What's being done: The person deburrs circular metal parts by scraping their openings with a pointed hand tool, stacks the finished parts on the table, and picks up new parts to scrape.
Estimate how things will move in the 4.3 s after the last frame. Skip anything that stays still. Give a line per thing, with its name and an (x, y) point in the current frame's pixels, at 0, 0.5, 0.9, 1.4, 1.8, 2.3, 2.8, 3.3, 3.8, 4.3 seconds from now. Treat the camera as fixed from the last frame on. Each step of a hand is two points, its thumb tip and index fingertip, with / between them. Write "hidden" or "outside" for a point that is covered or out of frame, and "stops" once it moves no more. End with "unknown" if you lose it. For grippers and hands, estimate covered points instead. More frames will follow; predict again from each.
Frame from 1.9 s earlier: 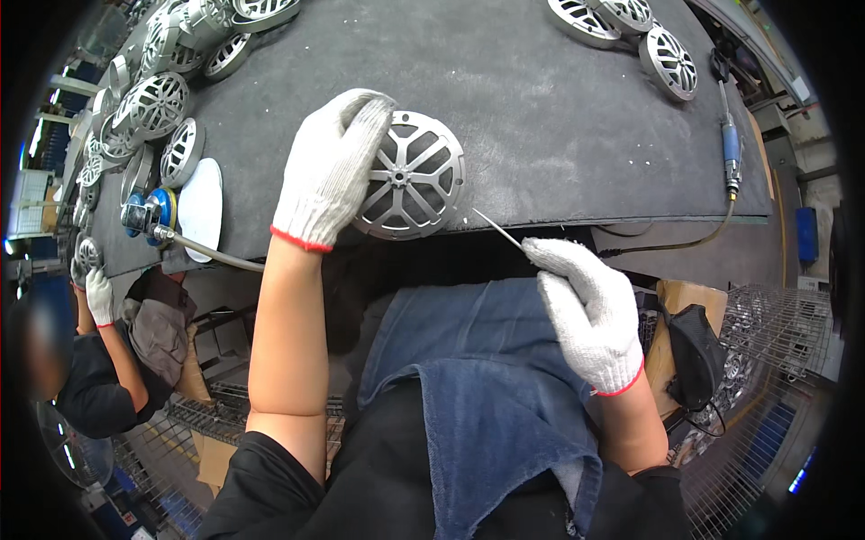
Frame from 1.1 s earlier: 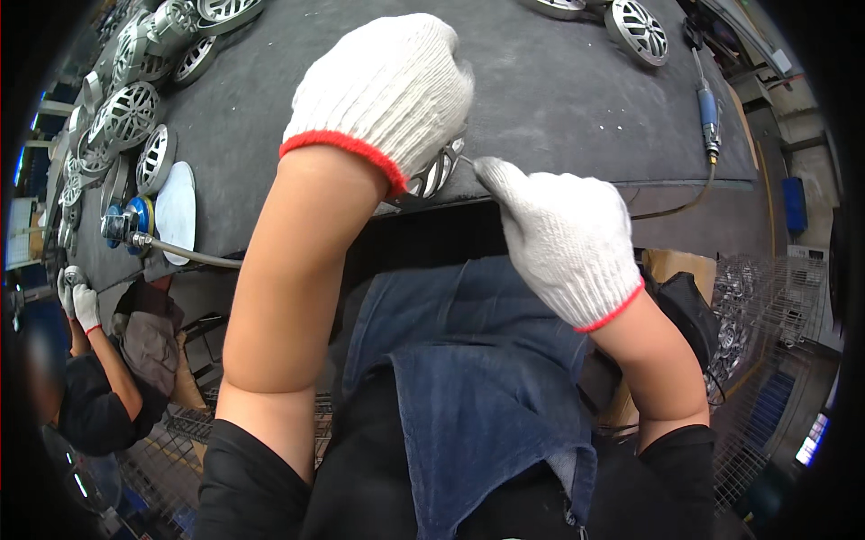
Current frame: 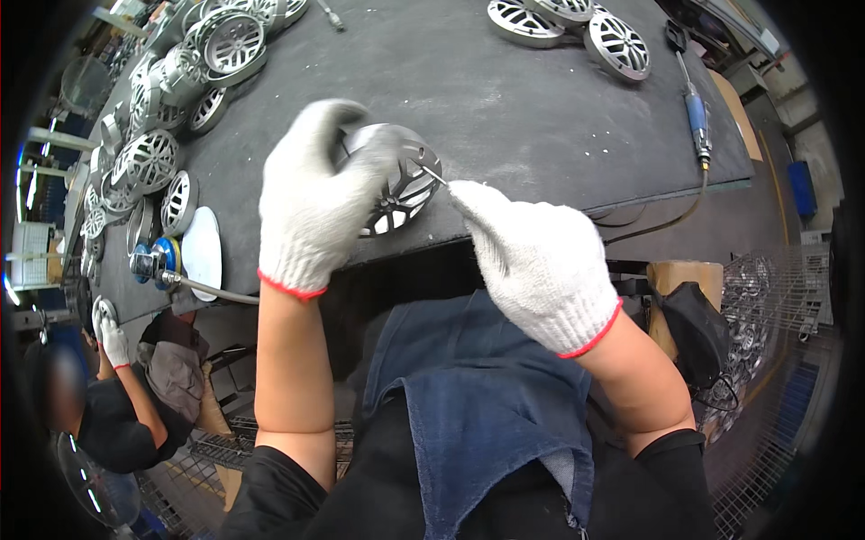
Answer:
round slotted metal cover: (399, 186) (425, 159) (457, 159) (479, 138) (471, 150) (461, 155) (436, 141) (419, 172) (386, 191) (382, 208)
thin pointed metal file: (435, 177) (458, 149) (488, 130) (527, 108) hidden hidden hidden hidden (492, 234) (426, 254)
left hand: (385, 136)/(364, 124) (437, 113)/(397, 123) (462, 93)/(429, 93) (512, 93)/(494, 86) (505, 86)/(495, 86) (476, 94)/(455, 72) (419, 85)/(422, 85) (393, 137)/(374, 124) (354, 178)/(334, 167) (337, 176)/(347, 176)
right hand: (481, 224)/(466, 195) (491, 185)/(477, 160) (496, 187)/(482, 157) (568, 130)/(555, 119) (559, 141)/(541, 126) (516, 177)/(499, 155) (481, 226)/(475, 210) (476, 271)/(463, 244) (542, 277)/(522, 248) (476, 291)/(456, 259)

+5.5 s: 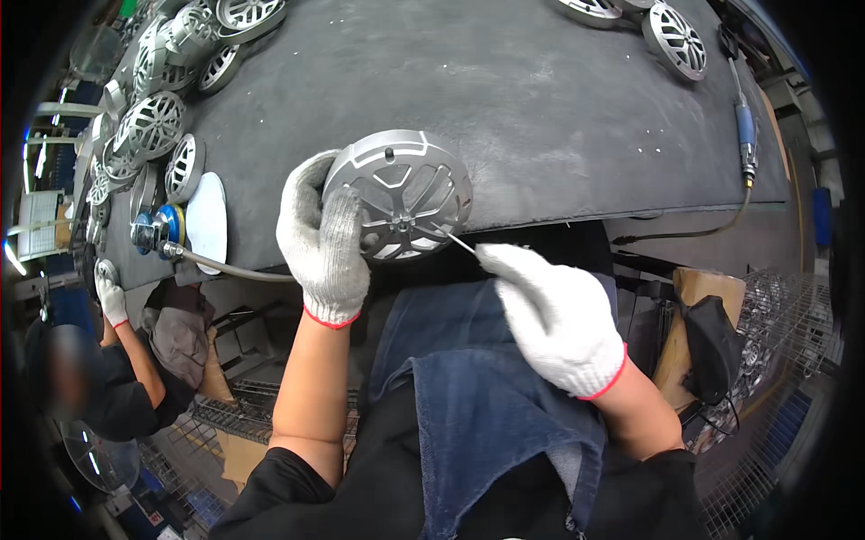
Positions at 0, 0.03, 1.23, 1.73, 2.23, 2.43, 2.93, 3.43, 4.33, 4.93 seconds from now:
round slotted metal cover: (400, 197) (398, 198) (469, 110) (471, 91) (468, 101) (467, 133) (495, 137) (486, 123) (412, 148) (416, 154)
thin pointed metal file: (459, 242) (456, 241) (514, 141) (523, 103) (518, 129) (506, 185) (515, 172) (526, 158) (583, 204) (495, 193)
left hand: (351, 180)/(341, 152) (351, 182)/(339, 154) (492, 56)/(482, 53) (505, 55)/(470, 54) (466, 48)/(472, 51) (451, 60)/(462, 58) (484, 75)/(485, 71) (484, 57)/(481, 59) (368, 96)/(386, 92) (402, 106)/(397, 94)
right hand: (503, 289)/(488, 253) (496, 287)/(481, 251) (559, 189)/(536, 153) (577, 153)/(553, 122) (558, 166)/(540, 137) (548, 245)/(537, 212) (562, 186)/(546, 155) (569, 207)/(553, 179) (604, 284)/(591, 248) (548, 251)/(518, 232)

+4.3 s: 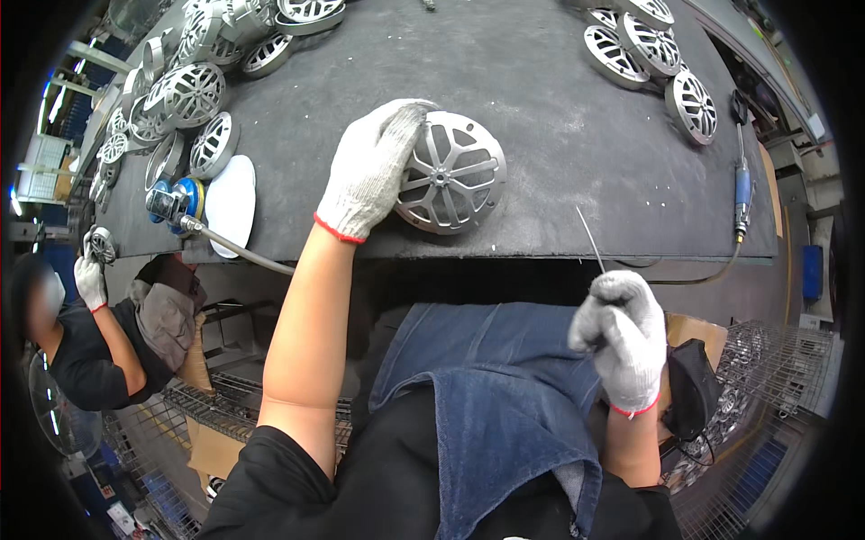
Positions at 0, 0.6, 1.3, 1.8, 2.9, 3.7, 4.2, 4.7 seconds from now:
round slotted metal cover: (446, 173) (451, 179) (481, 182) (482, 180) (503, 210) (470, 193) (464, 202) (421, 186)
thin pointed metal file: (592, 243) (524, 224) (517, 237) (511, 233) (537, 236) (518, 233) (503, 231) (535, 285)
left hand: (417, 117)/(429, 116) (448, 133)/(440, 120) (494, 142)/(470, 106) (502, 139)/(476, 114) (540, 178)/(474, 168) (568, 148)/(536, 116) (511, 165)/(479, 152) (444, 108)/(437, 127)
right hand: (603, 313)/(595, 281) (564, 278)/(539, 260) (516, 295)/(528, 292) (500, 281)/(515, 280) (524, 292)/(552, 293) (484, 271)/(507, 260) (476, 313)/(511, 302) (577, 395)/(576, 385)

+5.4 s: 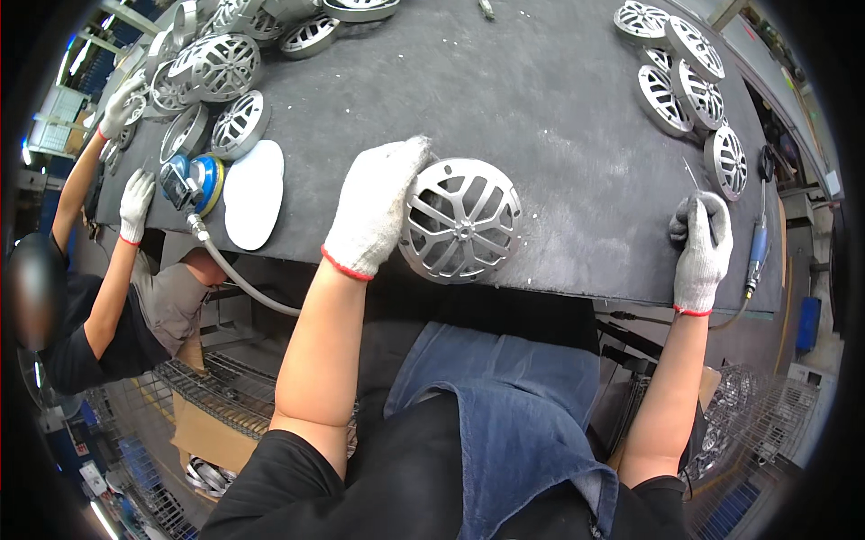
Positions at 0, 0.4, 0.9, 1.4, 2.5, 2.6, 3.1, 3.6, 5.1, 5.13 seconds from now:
round slotted metal cover: (459, 221) (466, 216) (462, 220) (461, 230) (430, 283) (430, 284) (424, 288) (426, 288) (602, 6) (595, 1)
thin pointed metal file: (692, 180) (693, 175) (711, 212) (659, 169) hidden hidden (534, 429) (559, 449) (677, 269) (674, 266)
left hand: (419, 146)/(438, 168) (421, 135)/(436, 153) (409, 149)/(424, 157) (409, 159)/(427, 166) (365, 257)/(398, 249) (372, 257)/(398, 250) (378, 260)/(402, 254) (376, 273)/(397, 258) outside outside/(580, 5)
right hand: (692, 201)/(688, 197) (700, 194)/(697, 181) (695, 192)/(686, 190) (652, 197)/(660, 197) (681, 188)/(678, 182) (699, 191)/(693, 181) (467, 395)/(483, 369) (489, 411)/(508, 387) (676, 218)/(684, 220) (676, 216)/(684, 218)

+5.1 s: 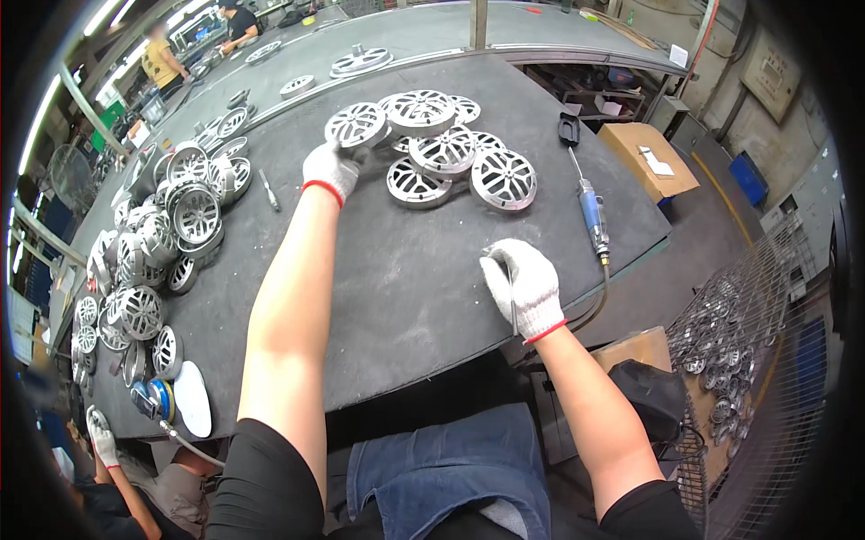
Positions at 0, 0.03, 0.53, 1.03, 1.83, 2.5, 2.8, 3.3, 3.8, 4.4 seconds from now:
thin pointed metal file: (512, 300) (507, 300) (523, 286) (521, 274) (526, 327) (502, 273) (527, 280) hidden hidden hidden
round slotted metal cover: (166, 352) (166, 352) (166, 352) (166, 352) (166, 352) (166, 352) (166, 352) (166, 352) (168, 346) (279, 340)
left hand: (331, 132)/(341, 128) (339, 133)/(348, 134) (361, 338)/(364, 327) unknown
right hand: (483, 263)/(492, 258) (481, 262)/(490, 257) (489, 256)/(496, 253) (490, 248)/(496, 247) (503, 291)/(503, 283) (466, 248)/(476, 245) (497, 247)/(505, 246) (525, 238)/(518, 233) (532, 242)/(521, 239) (536, 262)/(529, 251)

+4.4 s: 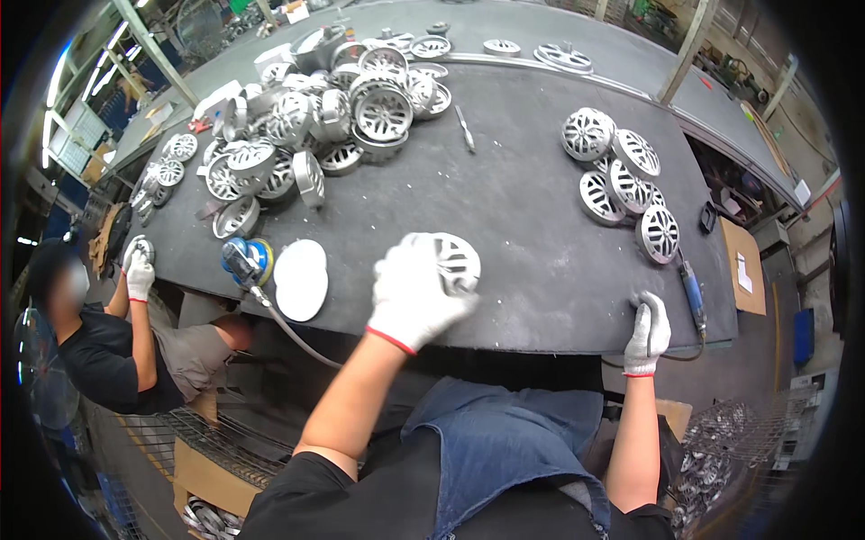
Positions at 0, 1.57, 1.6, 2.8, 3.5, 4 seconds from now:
thin pointed metal file: hidden (519, 324) (516, 315) (505, 352) stops
round slotted metal cover: (446, 266) (510, 305) (510, 304) (501, 302) (495, 310) (498, 314)
left hand: (468, 301)/(427, 240) (500, 344)/(502, 288) (501, 341)/(506, 288) (501, 337)/(497, 284) (496, 351)/(486, 292) (497, 355)/(490, 297)
right hand: (645, 304)/(643, 293) (522, 334)/(521, 333) (523, 328)/(519, 327) (532, 313)/(514, 332) (505, 385)/(510, 374) (490, 386)/(500, 391)

